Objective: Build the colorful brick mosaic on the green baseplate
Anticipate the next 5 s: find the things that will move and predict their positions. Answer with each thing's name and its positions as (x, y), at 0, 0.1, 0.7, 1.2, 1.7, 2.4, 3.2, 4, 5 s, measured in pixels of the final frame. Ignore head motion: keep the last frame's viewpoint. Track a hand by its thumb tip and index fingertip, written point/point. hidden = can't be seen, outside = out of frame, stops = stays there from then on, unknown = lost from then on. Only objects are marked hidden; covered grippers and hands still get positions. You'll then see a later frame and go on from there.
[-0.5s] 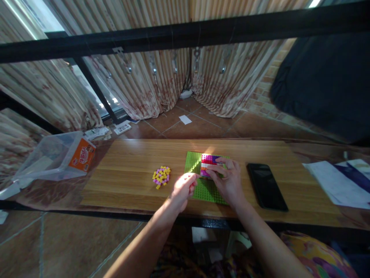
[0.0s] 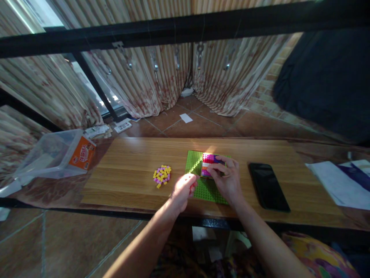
handful of small orange bricks: (193, 186) (193, 186) (191, 191) (194, 193) (194, 193) (191, 192) stops
left hand: (198, 177)/(198, 180) (199, 177)/(198, 179) (189, 177)/(197, 176) (194, 179)/(202, 176) (196, 181)/(201, 179) (194, 181)/(198, 180) (194, 181)/(199, 181) (181, 173)/(198, 174) (182, 174)/(198, 174)
right hand: (210, 168)/(208, 168) (210, 168)/(208, 168) (206, 192)/(198, 188) (203, 191)/(197, 189) (203, 190)/(198, 188) (213, 170)/(209, 168) (212, 171)/(208, 171) (195, 192)/(195, 190) (215, 171)/(212, 168)

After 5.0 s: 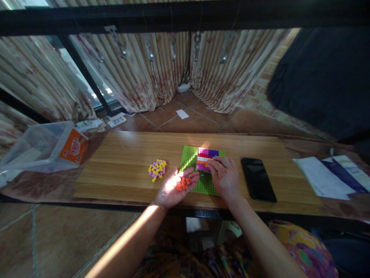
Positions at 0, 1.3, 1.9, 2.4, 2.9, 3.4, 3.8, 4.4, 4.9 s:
left hand: (177, 168)/(192, 168) (178, 170)/(193, 169) (178, 169)/(193, 169) (179, 169)/(194, 169) (179, 170)/(194, 170) (182, 175)/(192, 169) (181, 174)/(193, 169) (175, 168)/(194, 168) (176, 168)/(194, 169)
right hand: (209, 165)/(206, 162) (207, 168)/(208, 165) (210, 166)/(210, 166) (208, 163)/(206, 164) (206, 164)/(204, 163) (211, 159)/(212, 154) (208, 159)/(208, 154) (193, 182)/(188, 179) (203, 174)/(200, 173)

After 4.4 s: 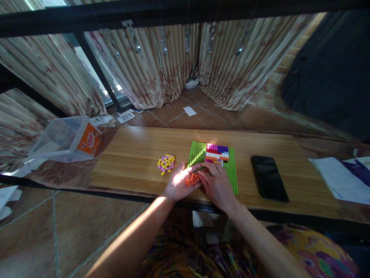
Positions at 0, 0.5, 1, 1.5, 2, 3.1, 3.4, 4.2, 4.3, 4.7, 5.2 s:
right hand: (201, 176)/(196, 173) (211, 169)/(209, 168) (221, 159)/(219, 158) (220, 159)/(219, 159) (208, 173)/(205, 171) (224, 161)/(222, 160) (222, 159)/(220, 158) (227, 160)/(224, 158) (216, 169)/(211, 167) (198, 179)/(195, 179) (226, 164)/(224, 162)

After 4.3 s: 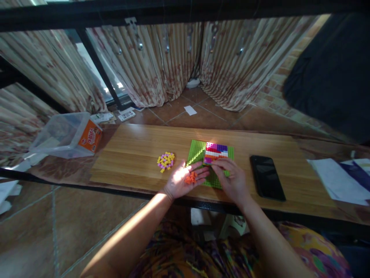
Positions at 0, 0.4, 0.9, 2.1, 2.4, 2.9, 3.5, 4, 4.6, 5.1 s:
right hand: (215, 167)/(210, 166) (196, 177)/(194, 177) (225, 162)/(223, 160) (220, 162)/(218, 160) (197, 176)/(189, 171) (200, 173)/(196, 173) (227, 160)/(226, 159) (224, 160)/(226, 157) (214, 170)/(210, 168) (194, 180)/(194, 180)

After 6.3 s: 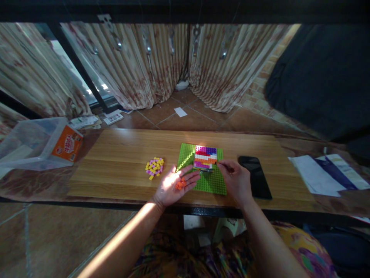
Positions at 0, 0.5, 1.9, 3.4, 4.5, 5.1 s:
right hand: (219, 165)/(218, 164) (215, 163)/(216, 161) (189, 188)/(182, 182) (218, 166)/(215, 164) (215, 163)/(216, 157) (196, 185)/(190, 182)

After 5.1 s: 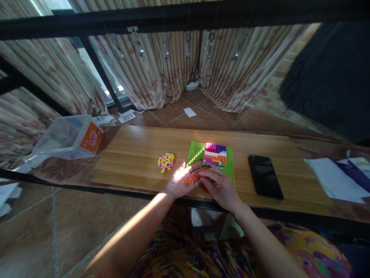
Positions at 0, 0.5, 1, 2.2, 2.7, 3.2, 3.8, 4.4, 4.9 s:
right hand: (205, 178)/(200, 175) (192, 181)/(189, 178) (222, 164)/(217, 160) (222, 159)/(221, 159) (205, 176)/(201, 172) (204, 174)/(201, 173) (226, 165)/(225, 165) (226, 163)/(228, 162) (224, 162)/(227, 161)

